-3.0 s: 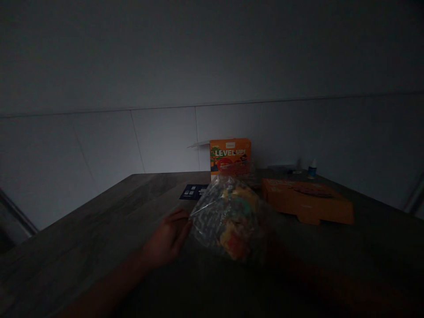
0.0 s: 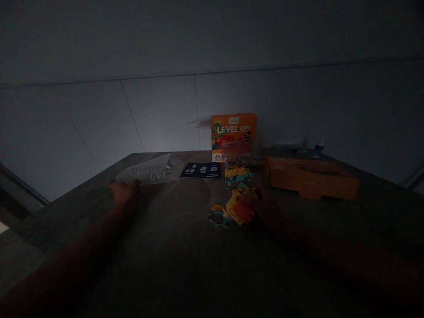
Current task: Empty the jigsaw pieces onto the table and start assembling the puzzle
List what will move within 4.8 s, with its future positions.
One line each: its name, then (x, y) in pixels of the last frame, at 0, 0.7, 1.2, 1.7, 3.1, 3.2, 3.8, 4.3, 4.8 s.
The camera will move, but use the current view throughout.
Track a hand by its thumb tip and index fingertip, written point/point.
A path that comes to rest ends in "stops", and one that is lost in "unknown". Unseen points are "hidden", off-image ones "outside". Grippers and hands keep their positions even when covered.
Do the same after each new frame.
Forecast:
pile of colorful jigsaw pieces: (238, 196) (238, 196) (240, 195) (226, 205) (221, 210) (221, 211) (225, 209) (222, 210) (223, 214)
right hand: (239, 194)/(238, 193) (237, 198)/(239, 186) (236, 201)/(241, 184) (230, 216)/(233, 189) (228, 227)/(225, 196) (229, 227)/(225, 198) (234, 217)/(237, 189) (227, 226)/(225, 195) (228, 236)/(221, 198)

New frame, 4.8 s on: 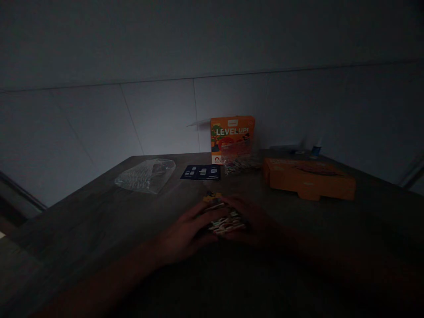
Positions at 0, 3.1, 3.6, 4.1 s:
pile of colorful jigsaw pieces: (223, 217) (206, 211) (216, 231) (221, 230)
left hand: (214, 238)/(224, 209) (200, 205)/(197, 192) (214, 227)/(217, 208) (214, 225)/(222, 214)

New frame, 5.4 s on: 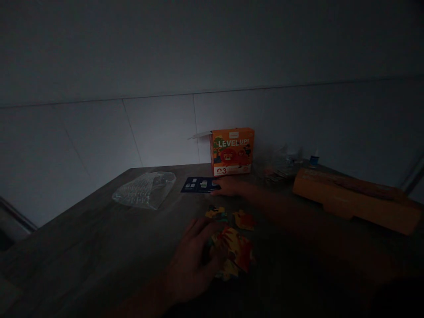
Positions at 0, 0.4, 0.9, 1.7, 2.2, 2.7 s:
pile of colorful jigsaw pieces: (231, 251) (239, 264) (241, 263) (236, 272) stops
puzzle picture card with dark blue back: (201, 185) (204, 184) (206, 184) (222, 203) (200, 205) (204, 202)
left hand: (224, 248)/(228, 226) (225, 257)/(229, 225) (231, 277)/(242, 240) (209, 228)/(208, 208) (181, 202)/(178, 206) (188, 205)/(182, 204)
right hand: (212, 194)/(213, 186) (216, 198)/(222, 192) (218, 193)/(224, 187) (212, 239)/(206, 223) (230, 196)/(228, 191) (229, 198)/(228, 200)

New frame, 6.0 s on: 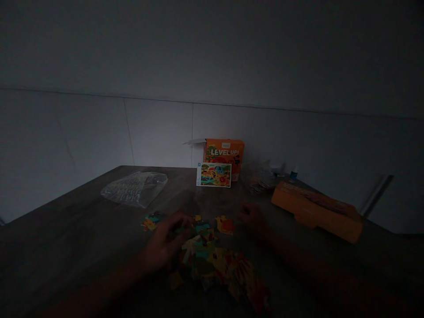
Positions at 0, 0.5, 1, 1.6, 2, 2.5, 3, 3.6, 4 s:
pile of colorful jigsaw pieces: (213, 258) (217, 261) (206, 253) (207, 241) (203, 240) (202, 242) (203, 246) (198, 245) (198, 246)
left hand: (193, 231)/(195, 225) (198, 291)/(221, 257) (193, 280)/(213, 240) (191, 267)/(204, 226) (192, 238)/(197, 217) (196, 245)/(200, 221) (204, 282)/(202, 217) (197, 251)/(197, 218) (199, 254)/(198, 219)
right hand: (237, 212)/(246, 215) (244, 291)/(236, 255) (216, 273)/(210, 249) (225, 210)/(227, 218) (222, 216)/(224, 225) (216, 231)/(213, 215) (208, 280)/(200, 242) (218, 265)/(198, 251) (206, 261)/(200, 229)

